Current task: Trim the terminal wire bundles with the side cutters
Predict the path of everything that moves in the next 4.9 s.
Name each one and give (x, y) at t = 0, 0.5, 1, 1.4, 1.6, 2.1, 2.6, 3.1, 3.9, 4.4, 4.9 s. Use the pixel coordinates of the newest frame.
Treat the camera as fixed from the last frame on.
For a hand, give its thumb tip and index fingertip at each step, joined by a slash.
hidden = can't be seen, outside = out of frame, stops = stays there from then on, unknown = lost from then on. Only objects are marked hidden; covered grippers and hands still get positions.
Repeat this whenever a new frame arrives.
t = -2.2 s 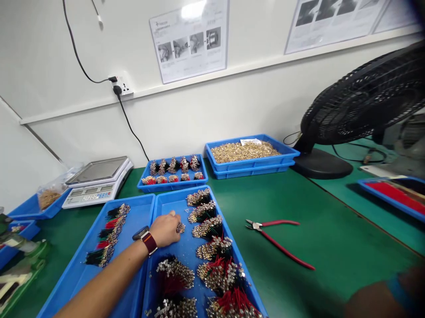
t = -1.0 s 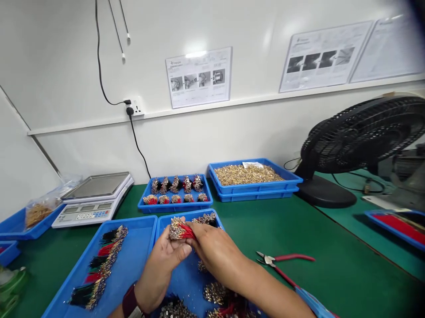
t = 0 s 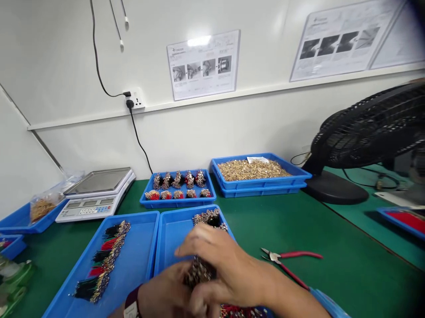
red wire bundle with metal terminals: (198, 272) (189, 250) (183, 258) (184, 259) (181, 256) (182, 263) (180, 258) (181, 261) (178, 254) (176, 251) (176, 252)
left hand: (212, 299)/(212, 299) (203, 266)/(199, 272) (191, 269)/(193, 291) (199, 262)/(196, 287) (194, 264)/(199, 285) (190, 270)/(208, 285) (197, 263)/(204, 270) (201, 269)/(208, 285) (196, 257)/(197, 268) (193, 249)/(193, 261) (190, 248)/(189, 263)
right hand: (187, 302)/(183, 257) (192, 252)/(180, 227) (190, 245)/(174, 229) (188, 247)/(172, 227) (193, 248)/(174, 222) (191, 261)/(169, 245) (193, 251)/(173, 236) (188, 249)/(177, 244) (189, 244)/(178, 238) (187, 242)/(178, 234) (193, 239)/(187, 245)

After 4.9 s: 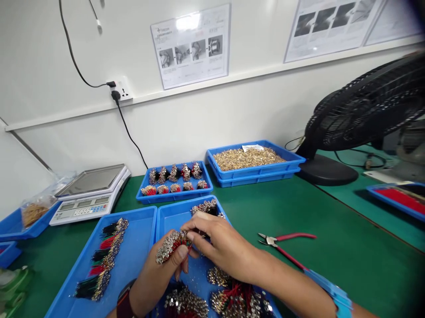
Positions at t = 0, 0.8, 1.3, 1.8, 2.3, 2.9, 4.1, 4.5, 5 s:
left hand: (188, 243)/(187, 257) (187, 249)/(186, 256) (187, 251)/(189, 259) (188, 252)/(189, 257) (193, 245)/(193, 256) (185, 241)/(190, 255) stops
right hand: (189, 233)/(185, 240) (191, 239)/(188, 241) (189, 243)/(189, 240) (188, 238)/(189, 241) (185, 236)/(176, 237) (186, 236)/(182, 235) (186, 246)/(189, 238) (186, 243)/(190, 235) (183, 240)/(188, 237)

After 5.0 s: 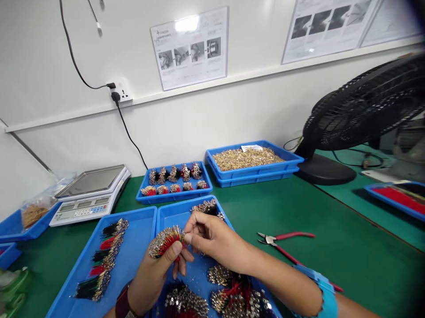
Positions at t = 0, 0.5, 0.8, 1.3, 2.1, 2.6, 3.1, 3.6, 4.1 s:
left hand: (183, 241)/(189, 255) (183, 240)/(187, 256) (179, 242)/(184, 257) (187, 241)/(187, 257) (193, 245)/(195, 264) unknown
right hand: (182, 239)/(188, 237) (183, 239)/(188, 237) (183, 239)/(188, 237) (183, 235)/(183, 231) (186, 235)/(179, 224) (148, 309)/(147, 235) (191, 280)/(174, 218) (287, 254)/(276, 232) (283, 239)/(279, 234)

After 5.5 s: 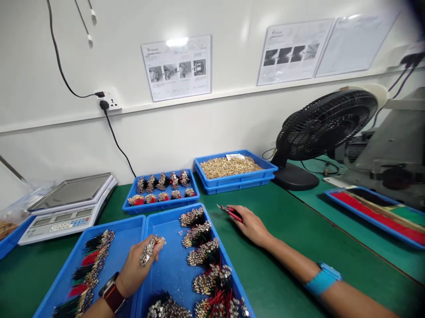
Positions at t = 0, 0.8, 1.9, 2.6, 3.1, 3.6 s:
red wire bundle with metal terminals: (152, 249) (155, 248) (110, 201) (115, 197) (139, 235) (144, 227)
red-handled side cutters: (232, 214) (198, 190) (195, 190) (207, 187) (211, 206) (211, 201)
left hand: (162, 243)/(159, 257) (165, 245)/(165, 249) (116, 189)/(119, 191) (122, 193)/(126, 196) (148, 228)/(151, 245) (152, 221)/(155, 236)
right hand: (229, 214)/(227, 207) (197, 196)/(200, 191) (195, 196)/(197, 191) (203, 192)/(205, 189) (204, 207)/(205, 205) (203, 204)/(204, 200)

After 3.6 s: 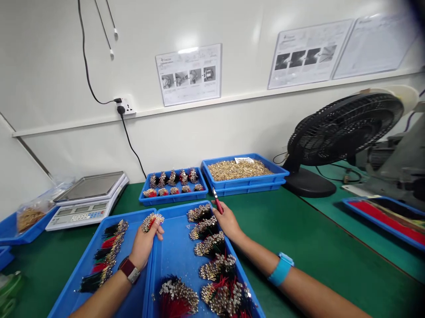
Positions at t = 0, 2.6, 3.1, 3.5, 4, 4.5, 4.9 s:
red wire bundle with metal terminals: (153, 222) hidden (163, 241) stops
red-handled side cutters: (218, 203) hidden (192, 238) (201, 239) (199, 241) stops

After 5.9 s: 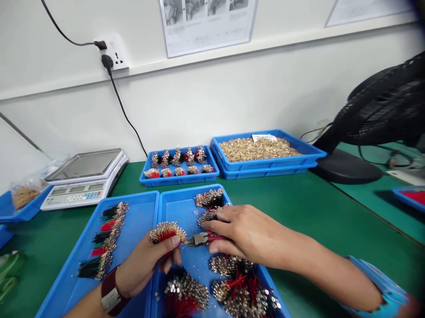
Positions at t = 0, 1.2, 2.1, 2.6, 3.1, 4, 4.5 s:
right hand: (208, 250)/(206, 231) (208, 255)/(212, 236) (208, 246)/(205, 227) (207, 248)/(213, 235) (209, 248)/(207, 228) (207, 255)/(213, 240) (207, 244)/(208, 229)

